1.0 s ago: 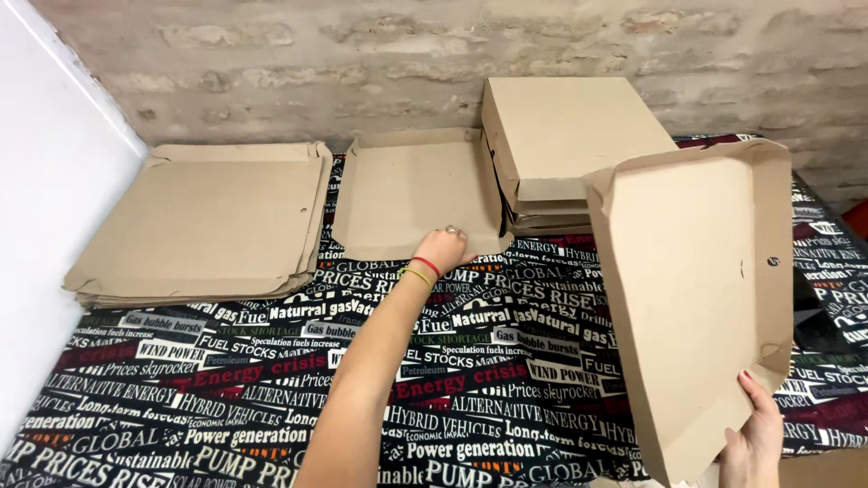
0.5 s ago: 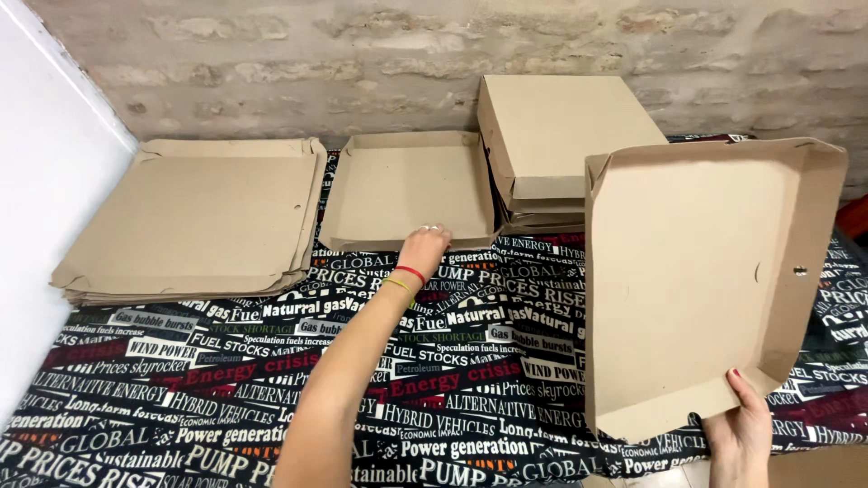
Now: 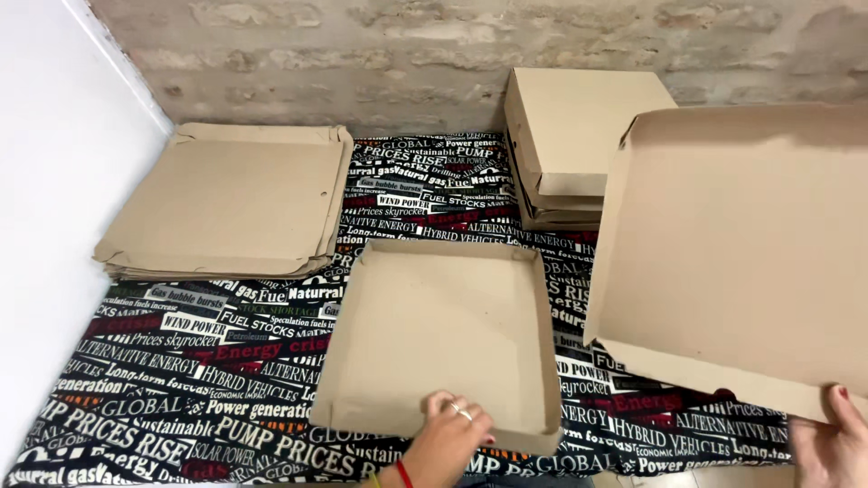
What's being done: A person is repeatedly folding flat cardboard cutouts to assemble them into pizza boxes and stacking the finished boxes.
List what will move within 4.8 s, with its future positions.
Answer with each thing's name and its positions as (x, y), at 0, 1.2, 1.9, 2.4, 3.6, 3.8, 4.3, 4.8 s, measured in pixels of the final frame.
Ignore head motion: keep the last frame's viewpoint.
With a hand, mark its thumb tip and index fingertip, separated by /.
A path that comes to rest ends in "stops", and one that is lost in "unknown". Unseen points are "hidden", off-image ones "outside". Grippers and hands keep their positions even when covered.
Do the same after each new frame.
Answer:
brown cardboard pizza box base tray: (441, 342) (474, 330) (478, 335) (490, 330) (503, 322) (505, 323) hidden hidden
brown cardboard pizza box lid: (739, 251) (504, 321) (513, 330) (518, 311) (510, 311) (508, 312) (507, 307) (500, 301)
left hand: (499, 449)/(490, 438) (518, 431)/(507, 433) (389, 377)/(376, 341) (408, 405)/(388, 344) (401, 363)/(400, 328) (409, 342)/(404, 317) (418, 359)/(407, 323) (410, 364)/(389, 323)
right hand: (834, 388)/(841, 391) (593, 421)/(610, 393) (648, 433)/(631, 386) (545, 426)/(521, 388) (609, 363)/(618, 332) (596, 366)/(604, 332) (592, 361)/(609, 318) (593, 350)/(601, 314)

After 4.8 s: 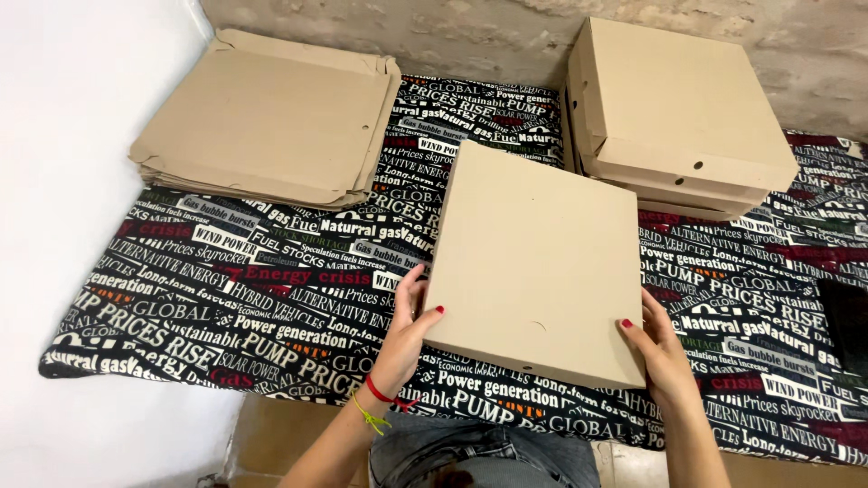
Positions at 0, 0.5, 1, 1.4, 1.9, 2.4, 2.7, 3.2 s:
brown cardboard pizza box lid: (537, 260) (533, 269) (531, 270) (530, 313) (521, 329) (518, 334) (523, 333) (531, 327)
left hand: (438, 308)/(421, 266) (431, 313)/(419, 276) (486, 191)/(458, 167) (472, 219)/(457, 210) (451, 230)/(442, 224) (454, 229)/(446, 219) (458, 231)/(438, 196) (457, 268)/(449, 248)
right hand: (624, 322)/(636, 289) (628, 324)/(636, 294) (607, 213)/(618, 206) (607, 237)/(610, 234) (603, 254)/(605, 245) (600, 253)/(599, 247) (610, 250)/(609, 244) (619, 230)/(606, 244)

